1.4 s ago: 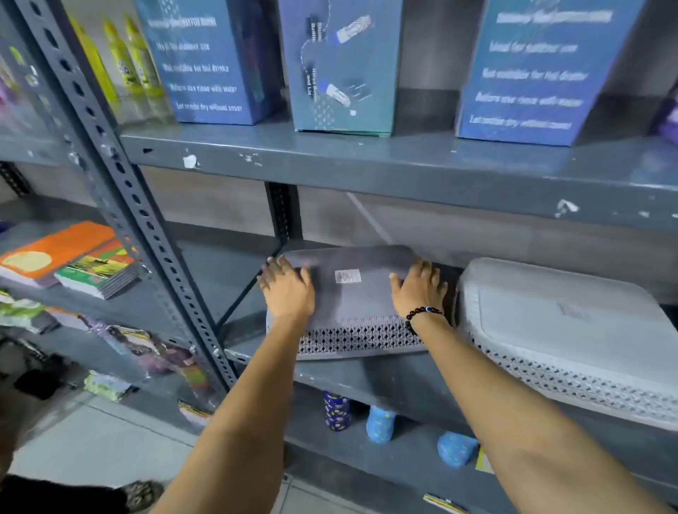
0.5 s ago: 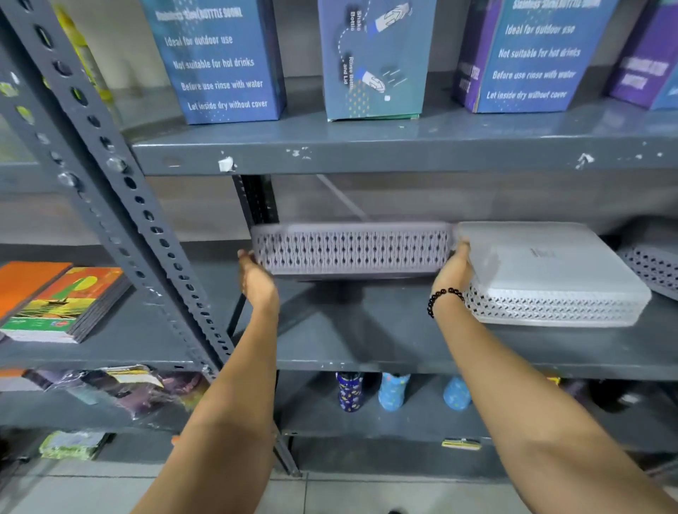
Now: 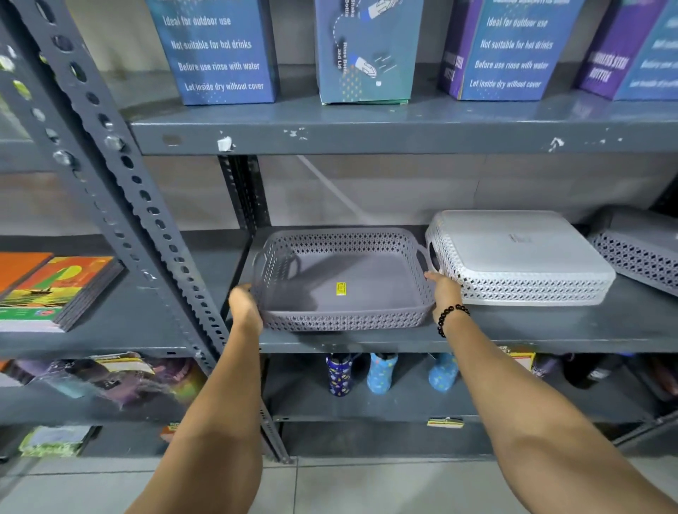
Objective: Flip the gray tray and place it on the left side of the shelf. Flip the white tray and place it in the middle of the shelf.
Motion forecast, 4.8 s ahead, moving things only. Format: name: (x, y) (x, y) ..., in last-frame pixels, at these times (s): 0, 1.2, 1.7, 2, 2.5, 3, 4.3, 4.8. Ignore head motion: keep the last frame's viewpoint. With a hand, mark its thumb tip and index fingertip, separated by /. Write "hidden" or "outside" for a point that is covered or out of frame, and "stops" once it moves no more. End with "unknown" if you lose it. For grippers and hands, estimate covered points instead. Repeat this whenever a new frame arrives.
white perforated plastic tray: (517, 255) (520, 258) (510, 258) (502, 261) (519, 224) (520, 274) stops
gray perforated plastic tray: (639, 246) (639, 246) (639, 246) (639, 246) (639, 246) (639, 246) (639, 246) outside
left hand: (251, 293)/(264, 287) (354, 239)/(350, 240) (469, 214)/(451, 223) (458, 222)/(440, 238) (442, 206)/(449, 209) (444, 265)/(433, 275) (522, 251)/(507, 248) (659, 214)/(628, 215)
right hand: (423, 275)/(426, 277) (459, 251)/(464, 243) (574, 239)/(579, 233) (572, 244)/(582, 245) (627, 211)/(602, 221) (614, 267)/(611, 268) (670, 263)/(651, 265) outside

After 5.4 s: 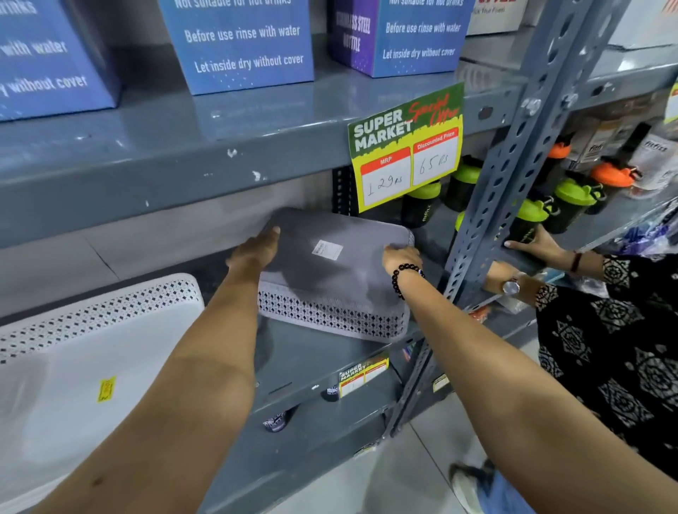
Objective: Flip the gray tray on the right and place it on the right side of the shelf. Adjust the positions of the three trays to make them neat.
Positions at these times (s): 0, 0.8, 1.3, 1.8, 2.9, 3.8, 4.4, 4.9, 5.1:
gray perforated plastic tray: (333, 272) (319, 277) (316, 293) (315, 294) (323, 295) stops
left hand: (278, 227)/(255, 245) (208, 269)/(222, 277) (205, 324)/(203, 312) (211, 329)/(204, 318) outside outside outside outside outside
right hand: (392, 245)/(413, 256) (423, 234)/(416, 254) (511, 254)/(525, 233) (485, 264)/(481, 255) (206, 294)/(224, 303) (211, 331)/(207, 289) (216, 328)/(201, 290) (207, 320)/(205, 287) (210, 319)/(206, 286)

